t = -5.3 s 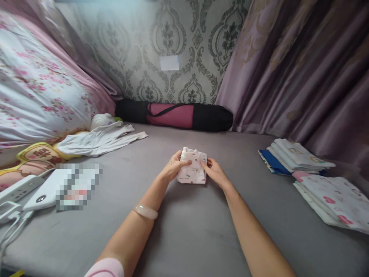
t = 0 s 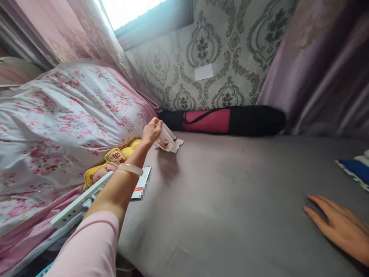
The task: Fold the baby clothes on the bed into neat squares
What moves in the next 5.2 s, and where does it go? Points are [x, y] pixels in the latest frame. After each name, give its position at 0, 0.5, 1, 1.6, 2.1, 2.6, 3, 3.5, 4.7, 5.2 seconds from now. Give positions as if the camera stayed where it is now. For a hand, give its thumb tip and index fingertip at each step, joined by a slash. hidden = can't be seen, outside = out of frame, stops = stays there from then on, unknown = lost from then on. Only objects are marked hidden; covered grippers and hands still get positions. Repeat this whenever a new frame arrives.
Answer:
white long-sleeved baby shirt: [167, 140] [208, 153] [245, 161] [260, 180] [254, 185] [253, 180] [267, 173] [262, 171] [249, 134] [264, 153]
left hand: [162, 123]/[162, 125] [213, 123]/[207, 130] [228, 152]/[225, 147] [243, 165]/[249, 158] [255, 165]/[255, 166] unknown
right hand: [300, 207]/[299, 199] [229, 162]/[228, 149] [262, 144]/[263, 146] [275, 157]/[277, 166] [270, 169]/[261, 157] [270, 163]/[265, 164] [298, 159]/[289, 156] [302, 162]/[295, 158] [329, 121]/[316, 123] [338, 119]/[330, 123]

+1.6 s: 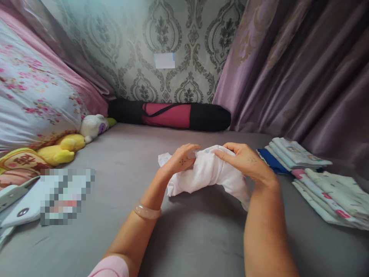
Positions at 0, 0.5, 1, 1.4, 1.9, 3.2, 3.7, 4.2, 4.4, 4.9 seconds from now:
white long-sleeved baby shirt: [206, 171] [201, 176] [201, 172] [212, 164] [208, 162] [194, 129] [206, 148] [212, 143] [220, 140] [201, 126]
left hand: [195, 158]/[200, 152] [203, 158]/[204, 159] unknown
right hand: [216, 151]/[218, 157] [213, 160]/[208, 150] [213, 156]/[211, 156] [232, 151]/[228, 148] [234, 153]/[231, 150] [248, 120]/[242, 121] [253, 119]/[250, 122] [256, 115]/[251, 119] [253, 101]/[248, 108] [247, 81]/[241, 92]

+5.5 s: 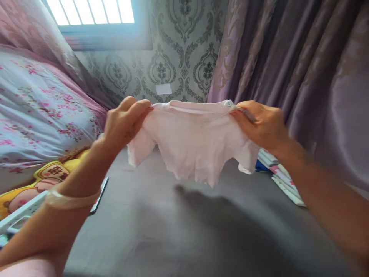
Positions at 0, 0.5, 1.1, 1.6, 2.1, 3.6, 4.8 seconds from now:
white long-sleeved baby shirt: [193, 140] [191, 200] [193, 205] [190, 193] [189, 193] [188, 181] [187, 183]
left hand: [149, 112]/[151, 106] [164, 143]/[163, 148] [172, 161]/[169, 165] [175, 154]/[172, 156] [181, 153]/[179, 155] [213, 164]/[212, 161] [219, 171]/[212, 160]
right hand: [233, 114]/[231, 111] [208, 143]/[214, 149] [204, 163]/[206, 165] [203, 156]/[205, 157] [201, 155]/[201, 155] [262, 185]/[251, 182] [236, 168]/[239, 170]

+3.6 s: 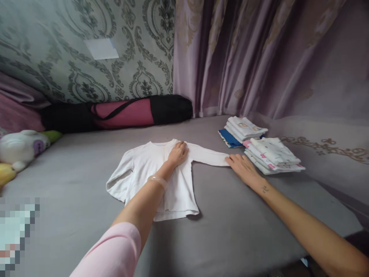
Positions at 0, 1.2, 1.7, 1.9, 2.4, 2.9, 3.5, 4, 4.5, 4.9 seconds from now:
left hand: [187, 149]/[187, 144] [195, 156]/[186, 143] [195, 155]/[186, 143] [195, 155]/[186, 143] [192, 150]/[186, 143] [192, 152]/[186, 143] [191, 151]/[186, 143] [190, 150]/[186, 144] [115, 162]/[111, 158] [120, 172]/[114, 176]
right hand: [236, 163]/[226, 161] [211, 149]/[214, 150] [226, 153]/[228, 153] [232, 149]/[231, 146] [231, 148]/[233, 149] [222, 149]/[220, 146] [210, 154]/[215, 147] [223, 155]/[228, 150] [203, 147]/[204, 141] [169, 149]/[174, 141]

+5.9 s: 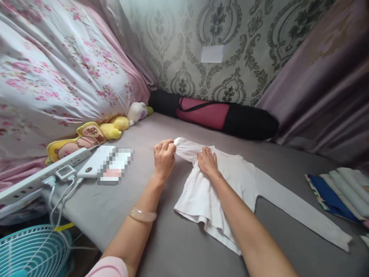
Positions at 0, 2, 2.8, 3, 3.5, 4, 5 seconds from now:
left hand: [170, 155]/[176, 152] [152, 142]/[150, 140] [201, 153]/[197, 147] [188, 152]/[184, 145] [158, 146]/[158, 141] [169, 158]/[167, 153] [177, 207]/[182, 204]
right hand: [199, 153]/[203, 148] [194, 151]/[198, 145] [196, 154]/[198, 145] [197, 151]/[198, 145] [197, 151]/[198, 145] [228, 164]/[226, 158] [263, 267]/[247, 248]

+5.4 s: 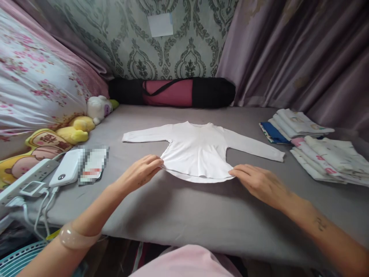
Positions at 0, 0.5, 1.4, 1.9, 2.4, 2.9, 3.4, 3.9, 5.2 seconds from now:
left hand: [160, 169]/[165, 167] [152, 172]/[160, 177] [237, 186]/[234, 187] [238, 191]/[236, 193] [239, 223]/[242, 198] [163, 158]/[163, 157] [162, 144]/[165, 143] [165, 139]/[169, 140] [167, 138]/[166, 142]
right hand: [242, 178]/[229, 178] [241, 184]/[233, 191] [234, 146]/[230, 147] [234, 146]/[231, 148] [203, 143]/[204, 135] [208, 176]/[201, 162] [212, 196]/[202, 189] [179, 141]/[177, 135] [171, 154]/[170, 142]

